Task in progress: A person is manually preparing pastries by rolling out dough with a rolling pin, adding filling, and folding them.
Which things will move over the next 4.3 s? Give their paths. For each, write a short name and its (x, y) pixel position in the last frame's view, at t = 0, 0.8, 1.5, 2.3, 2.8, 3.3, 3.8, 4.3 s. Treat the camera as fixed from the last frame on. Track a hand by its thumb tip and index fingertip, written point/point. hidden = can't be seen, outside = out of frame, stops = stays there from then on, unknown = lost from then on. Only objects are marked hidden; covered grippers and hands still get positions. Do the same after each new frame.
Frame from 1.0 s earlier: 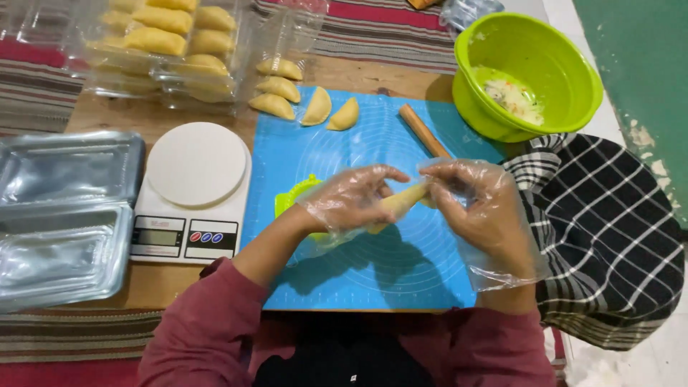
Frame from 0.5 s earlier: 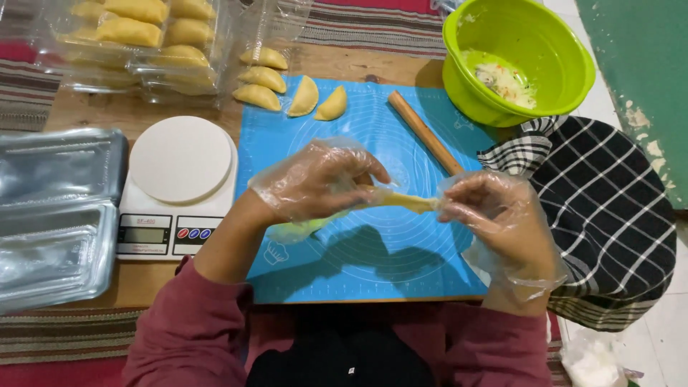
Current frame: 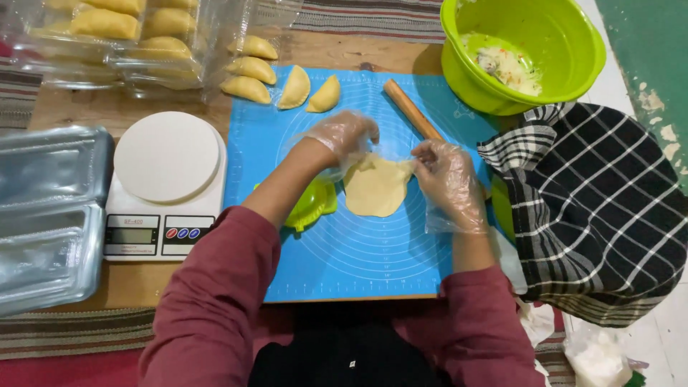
wooden rolling pin: (427, 129) (421, 134) (381, 165) (390, 177) (394, 175) (400, 166) (405, 157) (404, 150)
left hand: (366, 149)/(374, 144) (354, 109)/(346, 91) (341, 141)/(333, 112) (335, 157)/(332, 151) (352, 144)/(342, 142) (355, 130)/(345, 132) (343, 113)/(346, 111) (352, 109)/(349, 109)
right hand: (411, 165)/(413, 155) (433, 155)/(445, 139) (405, 187)/(401, 164) (393, 180)/(399, 176) (392, 167)/(397, 168) (394, 147)/(404, 152) (399, 135)/(409, 142) (414, 112)/(421, 128)

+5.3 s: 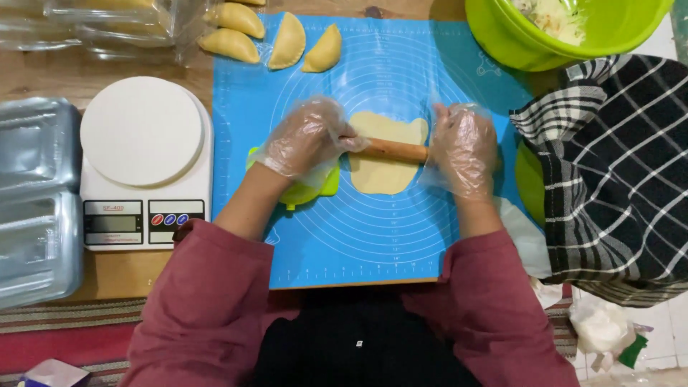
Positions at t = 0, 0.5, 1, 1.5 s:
wooden rolling pin: (416, 154) (417, 170) (416, 182) (413, 194)
left hand: (358, 142)/(349, 135) (351, 165)/(349, 159) (341, 171)/(341, 169) (337, 179)/(331, 187)
right hand: (437, 104)/(446, 128) (420, 132)/(437, 147) (417, 152)/(435, 170) (409, 175)/(426, 187)

